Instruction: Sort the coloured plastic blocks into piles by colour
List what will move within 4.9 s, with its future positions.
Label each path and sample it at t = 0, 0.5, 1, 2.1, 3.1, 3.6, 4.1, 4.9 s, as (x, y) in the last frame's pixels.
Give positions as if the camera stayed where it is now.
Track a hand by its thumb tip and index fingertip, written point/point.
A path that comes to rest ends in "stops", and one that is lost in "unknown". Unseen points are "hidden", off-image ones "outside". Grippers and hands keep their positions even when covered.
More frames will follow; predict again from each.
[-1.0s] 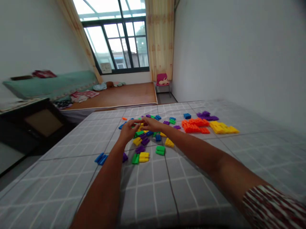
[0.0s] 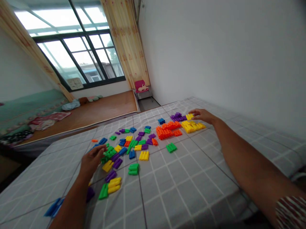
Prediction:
yellow plastic block: (118, 148) (118, 148) (118, 148) (120, 150) (192, 117) (193, 125) hidden hidden
left hand: (106, 150)/(106, 147) (104, 151)/(105, 149) (105, 152)/(106, 149) (96, 159)/(101, 154) (96, 158)/(98, 155) (96, 158)/(98, 156) (91, 155)/(95, 150) (78, 166)/(86, 160)
right hand: (193, 120)/(189, 114) (195, 122)/(192, 118) (195, 122)/(191, 119) (118, 160)/(117, 160) (193, 120)/(189, 113) (198, 128)/(192, 123) (186, 116)/(185, 115) (145, 162)/(143, 156)

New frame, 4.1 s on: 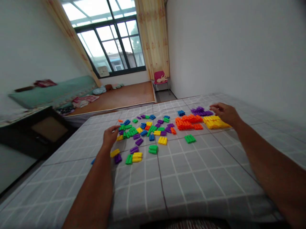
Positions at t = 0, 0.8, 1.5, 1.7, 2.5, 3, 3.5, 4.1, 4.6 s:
yellow plastic block: (149, 123) (149, 123) (148, 123) (146, 123) (156, 116) (152, 130) (182, 109) (223, 120) (214, 118)
left hand: (118, 130)/(120, 127) (108, 136)/(113, 133) (109, 138)/(114, 135) (117, 140)/(122, 135) (143, 132)/(144, 128) (152, 133)/(151, 131) (148, 135)/(149, 132) (149, 136)/(150, 134) (144, 134)/(146, 132)
right hand: (209, 109)/(208, 108) (161, 145)/(159, 140) (148, 126)/(146, 121) (145, 127)/(143, 123) (155, 120)/(155, 114) (152, 135)/(150, 128) (184, 112)/(181, 108) (226, 122)/(221, 118) (213, 114)/(211, 113)

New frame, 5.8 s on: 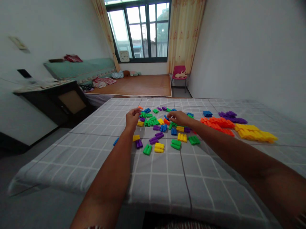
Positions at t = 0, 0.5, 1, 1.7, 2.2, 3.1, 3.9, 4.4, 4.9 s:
green plastic block: hidden hidden hidden (177, 122) (177, 122) (176, 121) (229, 135) (226, 142) hidden
left hand: (140, 114)/(141, 109) (136, 117)/(137, 112) (138, 117)/(140, 113) (145, 116)/(147, 114) (169, 132)/(171, 132) (164, 130)/(169, 126) (162, 131)/(167, 130) (162, 129)/(166, 128) (140, 118)/(144, 117)
right hand: (170, 120)/(166, 119) (149, 125)/(150, 123) (145, 114)/(142, 113) (218, 140)/(218, 137) (218, 135)/(218, 137) (185, 125)/(181, 122) (223, 137)/(226, 136) (221, 144)/(225, 139) (193, 136)/(193, 132)

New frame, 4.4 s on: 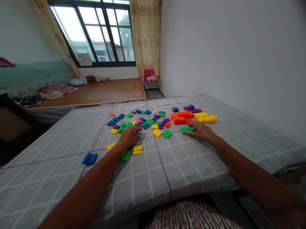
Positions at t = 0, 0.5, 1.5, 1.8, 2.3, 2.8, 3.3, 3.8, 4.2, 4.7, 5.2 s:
green plastic block: (167, 134) (167, 134) (167, 134) (167, 134) (167, 134) (167, 134) (167, 134) (167, 134) (167, 134) (167, 134) (191, 117)
green plastic block: hidden hidden hidden hidden (125, 124) (141, 119) (162, 112) (199, 126) (197, 129) stops
left hand: (138, 132)/(142, 130) (113, 127)/(118, 125) unknown
right hand: (187, 132)/(189, 127) (165, 131)/(165, 127) (132, 117)/(130, 117) (123, 130)/(122, 129) (131, 126)/(125, 125) unknown

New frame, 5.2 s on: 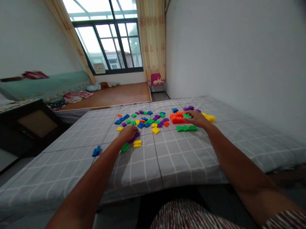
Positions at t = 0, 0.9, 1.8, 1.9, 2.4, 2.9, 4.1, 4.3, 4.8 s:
green plastic block: (187, 116) (192, 127) hidden hidden hidden hidden hidden hidden hidden
green plastic block: (150, 122) (150, 122) (149, 123) (153, 123) (168, 119) (180, 127) (180, 128) hidden hidden
left hand: (136, 131)/(138, 132) (135, 131)/(139, 130) (135, 132)/(139, 131) (135, 132)/(139, 131) (134, 131)/(138, 130) (135, 131)/(139, 131) (134, 131)/(138, 130) (127, 125)/(131, 122) (116, 125)/(118, 122)
right hand: (183, 119)/(184, 115) (193, 130)/(192, 125) (152, 124)/(148, 121) (153, 124)/(151, 122) (169, 118)/(169, 117) (183, 124)/(184, 124) (184, 120)/(185, 121) (170, 124)/(171, 125) (141, 126)/(138, 125)

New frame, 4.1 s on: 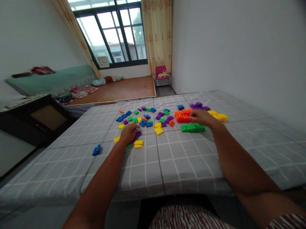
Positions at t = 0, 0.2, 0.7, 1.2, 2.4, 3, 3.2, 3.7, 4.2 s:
green plastic block: hidden hidden hidden hidden (145, 120) (139, 123) (142, 122) (179, 113) (198, 116)
left hand: (136, 129)/(140, 128) (128, 123)/(132, 120) (116, 123)/(119, 119) (122, 124)/(125, 121) (126, 126)/(130, 123) (135, 127)/(136, 122) (136, 129)/(136, 123) (136, 128)/(135, 125) (136, 128)/(134, 125)
right hand: (191, 119)/(192, 120) (175, 123)/(175, 124) (143, 124)/(140, 123) unknown

